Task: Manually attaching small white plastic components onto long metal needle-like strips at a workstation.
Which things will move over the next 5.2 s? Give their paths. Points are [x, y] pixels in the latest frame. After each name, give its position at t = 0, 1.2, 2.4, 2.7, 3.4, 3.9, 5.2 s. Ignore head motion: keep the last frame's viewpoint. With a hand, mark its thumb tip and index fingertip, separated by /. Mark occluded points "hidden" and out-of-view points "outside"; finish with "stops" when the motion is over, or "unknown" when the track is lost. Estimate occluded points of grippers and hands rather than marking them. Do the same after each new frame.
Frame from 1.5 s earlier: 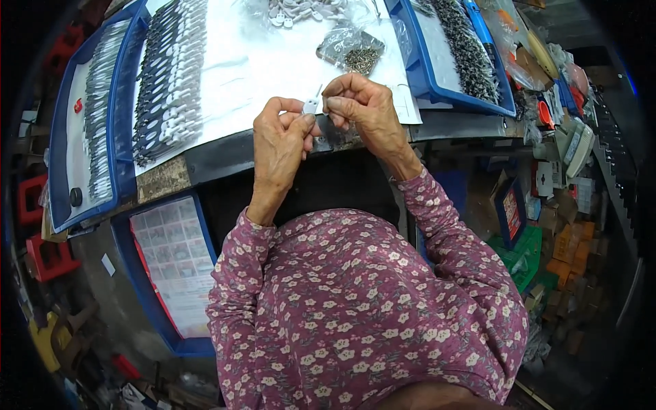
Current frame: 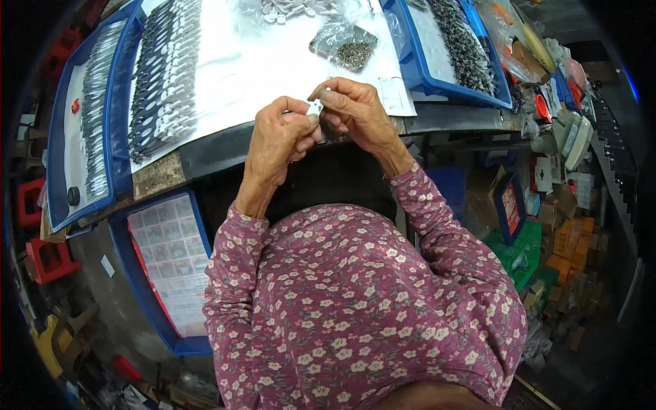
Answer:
metal compass with white plastic head: [314, 109] [327, 110] [306, 122] [295, 122] [287, 126] [294, 127] [290, 137]
tiny metal screw: hidden hidden hidden [317, 84] [292, 119] hidden hidden
left hand: [315, 116]/[311, 114] [318, 111]/[314, 122] [307, 130]/[303, 130] [297, 129]/[293, 129] [287, 133]/[281, 129] [292, 136]/[285, 129] [285, 132]/[287, 142]
right hand: [327, 93]/[314, 96] [342, 89]/[332, 96] [356, 50]/[353, 55] [324, 88]/[320, 80] [302, 120]/[291, 107] [304, 124]/[301, 107] [296, 123]/[291, 125]

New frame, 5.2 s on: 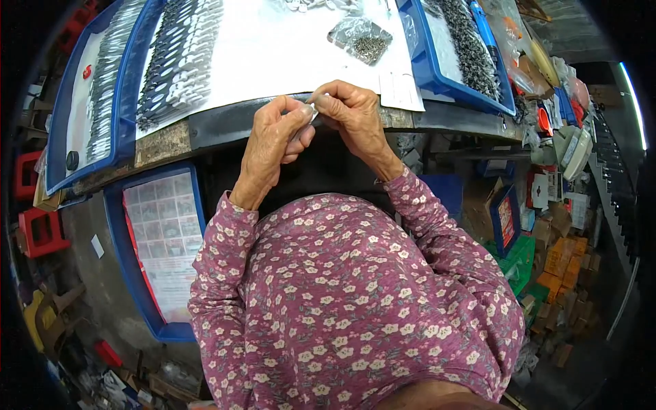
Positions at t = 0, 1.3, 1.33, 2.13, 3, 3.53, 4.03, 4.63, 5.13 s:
metal compass with white plastic head: [311, 113] [127, 124] [123, 127] [108, 152] hidden hidden hidden hidden hidden
left hand: [307, 107]/[307, 118] [85, 138]/[82, 121] [75, 146]/[72, 131] [48, 191]/[48, 181] [64, 199]/[62, 191] [55, 182]/[52, 179] [44, 114]/[43, 111] unknown
right hand: [318, 100]/[312, 101] [164, 120]/[155, 113] [157, 118]/[150, 111] [130, 122]/[116, 121] [165, 154]/[153, 153] [271, 74]/[263, 66] [482, 15]/[483, 11] outside outside

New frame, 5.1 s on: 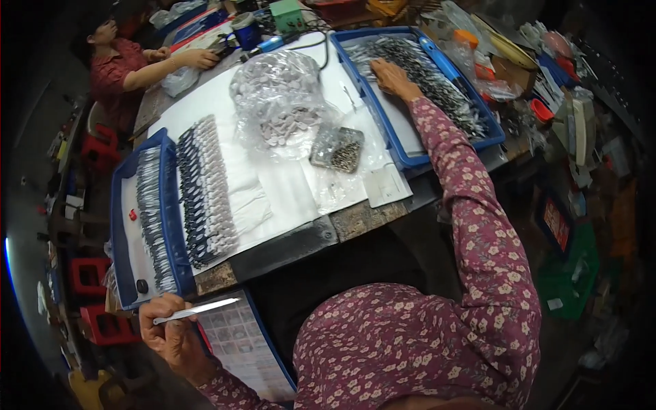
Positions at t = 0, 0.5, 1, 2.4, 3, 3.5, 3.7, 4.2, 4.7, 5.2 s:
pointed silver metal strip: [199, 309] [194, 334] [206, 334] [276, 296] stops
left hand: [175, 318]/[167, 310] [171, 340]/[169, 326] [193, 324]/[192, 309] [262, 277]/[262, 281] [265, 277]/[264, 281] [267, 278]/[268, 282] [266, 277]/[267, 281] [262, 278]/[261, 283] [268, 280]/[268, 282] [272, 279]/[275, 280]
right hand: [381, 73]/[374, 64] [375, 81]/[368, 72] [358, 75]/[364, 72] [269, 287]/[260, 266] [273, 283]/[265, 268] [273, 270]/[264, 266] [275, 278]/[265, 266] [271, 287]/[259, 268] [269, 277]/[261, 270] [267, 274]/[266, 273]

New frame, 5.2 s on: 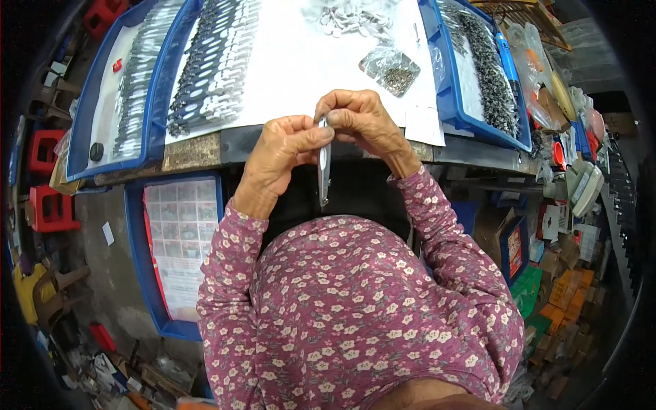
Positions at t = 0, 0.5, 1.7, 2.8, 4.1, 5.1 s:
pointed silver metal strip: [323, 162] [336, 106] [311, 120] [305, 139] [295, 234] [305, 250]
silver metal strip with clamp end: [327, 164] [340, 107] [314, 120] [307, 140] hidden hidden
white plastic head piece: hidden hidden [341, 79] [321, 124] [327, 227] [334, 245]
left hand: [327, 129]/[326, 134] [341, 108]/[334, 110] [315, 124]/[311, 122] [303, 141]/[312, 147] [312, 234]/[317, 225] [327, 250]/[328, 241]
right hand: [330, 116]/[320, 119] [348, 79]/[343, 84] [350, 71]/[342, 68] [329, 122]/[323, 115] [332, 235]/[328, 223] [336, 252]/[331, 240]

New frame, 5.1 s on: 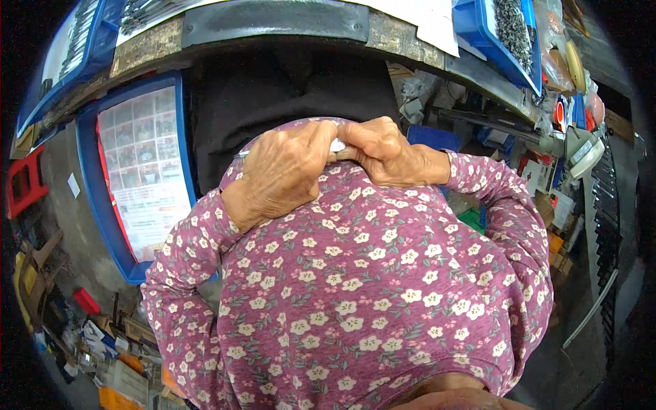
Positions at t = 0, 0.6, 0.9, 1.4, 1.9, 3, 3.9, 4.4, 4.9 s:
pointed silver metal strip: [287, 151] [299, 126] [307, 111] [324, 82] [372, 4] hidden hidden hidden hidden
white plastic head piece: [337, 145] [343, 145] [345, 132] [382, 78] [407, 3] outside outside outside outside
left hand: [324, 152]/[328, 136] [331, 153]/[329, 143] [334, 141]/[333, 130] [365, 87]/[368, 71] [393, 9]/[391, 3] outside outside outside outside
right hand: [339, 156]/[334, 135] [348, 157]/[345, 140] [350, 144]/[343, 127] [425, 40]/[409, 38] outside outside outside outside outside

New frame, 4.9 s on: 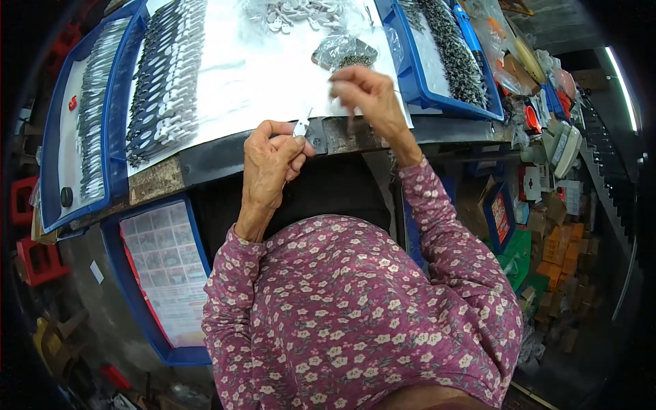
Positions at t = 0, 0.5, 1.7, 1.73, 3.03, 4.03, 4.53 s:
white plastic head piece: [301, 127] [296, 132] [280, 143] [278, 143] [275, 148] [270, 154] [273, 159]
left hand: [301, 137]/[296, 132] [295, 142]/[290, 137] [281, 153]/[278, 149] [280, 153]/[277, 149] [274, 159]/[269, 152] [272, 162]/[267, 164] [268, 159]/[270, 169]
right hand: [337, 87]/[331, 80] [349, 69]/[352, 69] [297, 126]/[294, 122] [294, 130]/[292, 126] [286, 145]/[275, 125] [273, 147]/[271, 147] [276, 148]/[273, 154]

